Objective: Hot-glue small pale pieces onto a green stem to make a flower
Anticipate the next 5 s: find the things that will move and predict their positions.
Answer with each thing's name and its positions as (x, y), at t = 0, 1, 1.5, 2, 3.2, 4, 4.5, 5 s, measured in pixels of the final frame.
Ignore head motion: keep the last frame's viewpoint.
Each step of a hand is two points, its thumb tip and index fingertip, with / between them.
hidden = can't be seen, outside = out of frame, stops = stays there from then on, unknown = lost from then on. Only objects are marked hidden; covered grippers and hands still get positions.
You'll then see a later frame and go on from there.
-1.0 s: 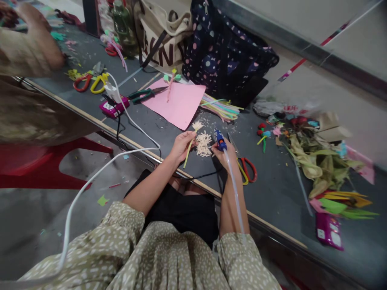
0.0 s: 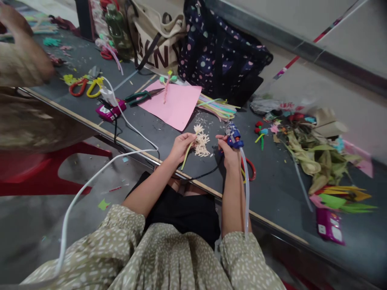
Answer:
blue hot glue gun: (234, 137) (227, 137) (223, 138) (224, 138) (221, 138) (229, 138) (236, 137) (228, 138)
left hand: (198, 135)/(195, 139) (205, 142)/(201, 145) (205, 142)/(201, 145) (207, 144)/(202, 146) (207, 145)/(203, 147) (206, 143)/(203, 146) (201, 138)/(198, 141) (196, 133)/(194, 136)
right hand: (220, 141)/(223, 141) (213, 141)/(218, 141) (212, 142)/(216, 143) (213, 141)/(216, 140) (211, 142)/(216, 142) (217, 139)/(220, 140) (225, 135)/(219, 140) (218, 137)/(216, 139)

